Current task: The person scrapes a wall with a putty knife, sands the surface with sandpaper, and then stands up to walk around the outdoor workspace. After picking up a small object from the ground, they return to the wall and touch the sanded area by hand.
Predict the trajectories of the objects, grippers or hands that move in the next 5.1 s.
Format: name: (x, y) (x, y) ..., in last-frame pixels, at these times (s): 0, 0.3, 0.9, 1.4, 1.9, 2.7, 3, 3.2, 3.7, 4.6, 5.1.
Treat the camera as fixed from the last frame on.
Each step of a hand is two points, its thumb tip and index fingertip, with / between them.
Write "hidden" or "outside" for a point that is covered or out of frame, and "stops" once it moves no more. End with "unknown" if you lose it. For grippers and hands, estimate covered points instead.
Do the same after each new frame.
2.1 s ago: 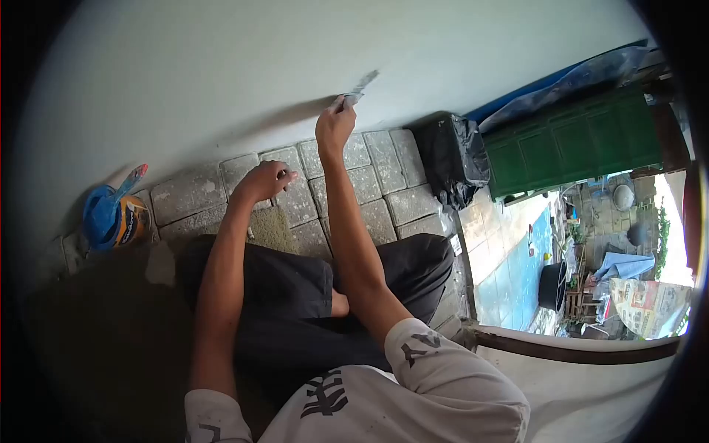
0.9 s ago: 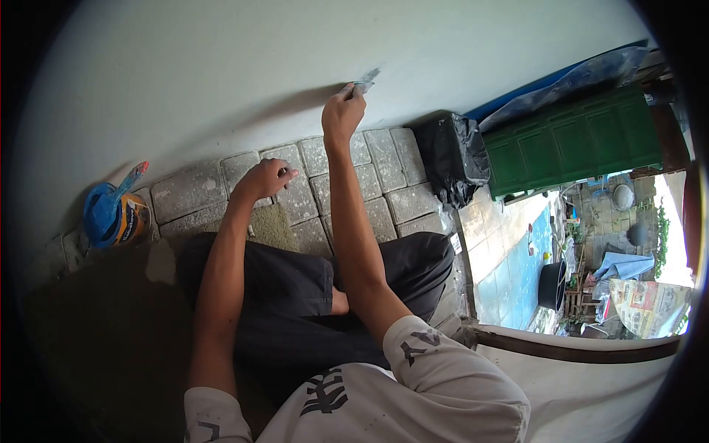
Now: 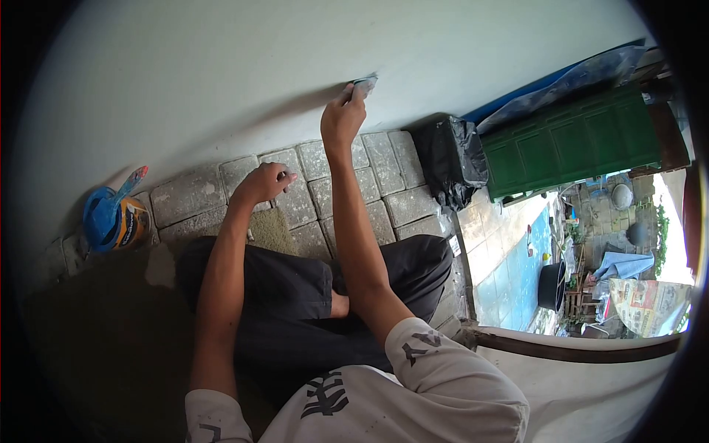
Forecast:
folded sandpaper piece: (364, 85) (373, 83) (371, 81) (373, 80) (367, 83) (357, 94) (357, 101) (355, 101) (352, 102) stops
right hand: (352, 85)/(344, 94) (359, 81)/(350, 90) (358, 78)/(351, 88) (358, 74)/(350, 84) (352, 83)/(346, 90) (345, 93)/(336, 103) (348, 97)/(340, 104) (347, 97)/(339, 103) (341, 99)/(332, 108) (345, 102)/(337, 109) (338, 103)/(331, 110)

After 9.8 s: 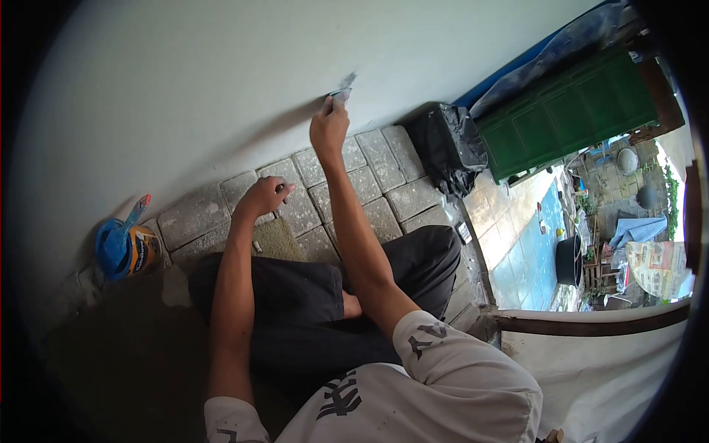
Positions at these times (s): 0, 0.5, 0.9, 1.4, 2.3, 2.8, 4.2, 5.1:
folded sandpaper piece: (339, 96) (338, 97) (344, 92) (347, 87) (339, 112) (365, 187) (359, 188) (358, 189)
left hand: (294, 190)/(284, 196) (293, 188)/(285, 194) (292, 187)/(284, 195) (291, 187)/(284, 193) (294, 185)/(286, 192) (288, 188)/(279, 196) (276, 205)/(268, 209) (277, 203)/(270, 204)
right hand: (330, 99)/(324, 108) (330, 98)/(325, 106) (332, 95)/(327, 102) (335, 89)/(330, 98) (332, 124)/(331, 110) (385, 185)/(371, 183) (366, 191)/(363, 196) (363, 192)/(360, 196)

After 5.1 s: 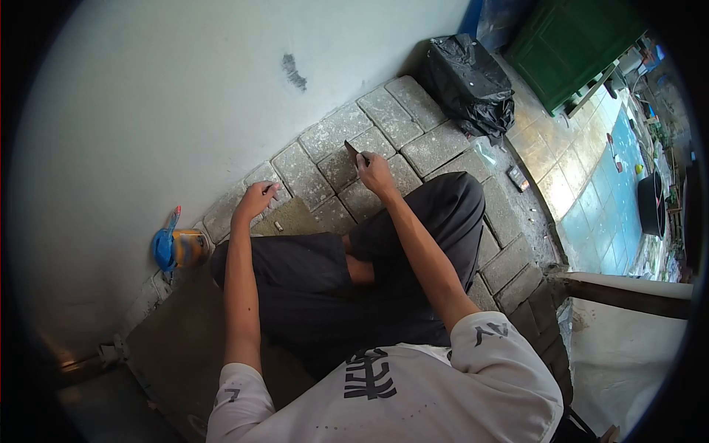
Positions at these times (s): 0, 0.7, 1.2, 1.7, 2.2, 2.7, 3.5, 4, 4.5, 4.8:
folded sandpaper piece: (353, 153) (349, 154) (344, 161) (310, 171) (303, 174) (308, 176) (276, 100) (284, 72) (272, 57) (282, 62)
left hand: (278, 185)/(278, 188) (278, 184)/(277, 190) (286, 186)/(287, 187) (304, 183)/(301, 179) (303, 183)/(299, 181) (300, 179)/(298, 181) (283, 95)/(273, 101) (288, 69)/(267, 77) (264, 59)/(252, 41) (277, 61)/(272, 49)
right hand: (359, 155)/(360, 160) (355, 158)/(356, 159) (350, 156)/(349, 163) (326, 173)/(319, 180) (331, 170)/(331, 170) (331, 170)/(329, 173) (332, 171)/(336, 178) (332, 184)/(337, 186) (339, 189)/(339, 189) (334, 189)/(338, 188)

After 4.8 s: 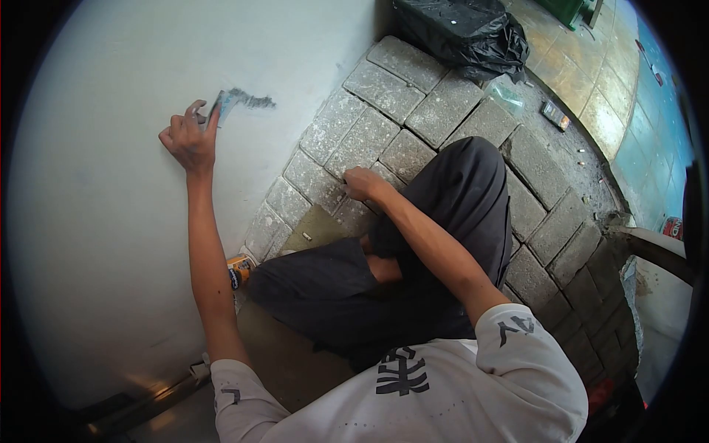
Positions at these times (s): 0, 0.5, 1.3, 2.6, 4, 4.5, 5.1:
folded sandpaper piece: (220, 107) (224, 100) (234, 102) (238, 106) (242, 106) (255, 101) (254, 101)
left hand: (217, 108)/(203, 104) (232, 96)/(216, 98) (244, 102)/(216, 102) (247, 100)/(202, 121) (254, 104)/(212, 111) (270, 104)/(236, 96) (270, 104)/(238, 93)

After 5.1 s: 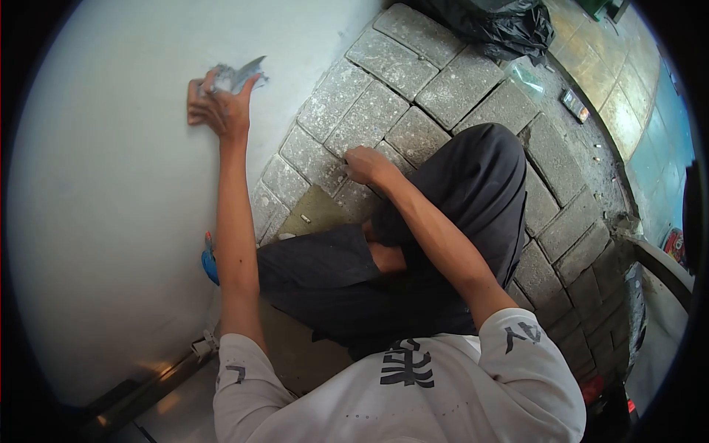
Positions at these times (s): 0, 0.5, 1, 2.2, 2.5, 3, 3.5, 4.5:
folded sandpaper piece: (243, 76) (255, 76) (259, 78) (263, 75) (261, 74) (236, 75) (264, 71) (233, 68)
left hand: (262, 79)/(223, 70) (267, 80)/(237, 66) (270, 83)/(236, 68) (253, 79)/(249, 68) (251, 78)/(244, 70) (232, 79)/(194, 71) (261, 73)/(244, 49) (227, 73)/(177, 61)

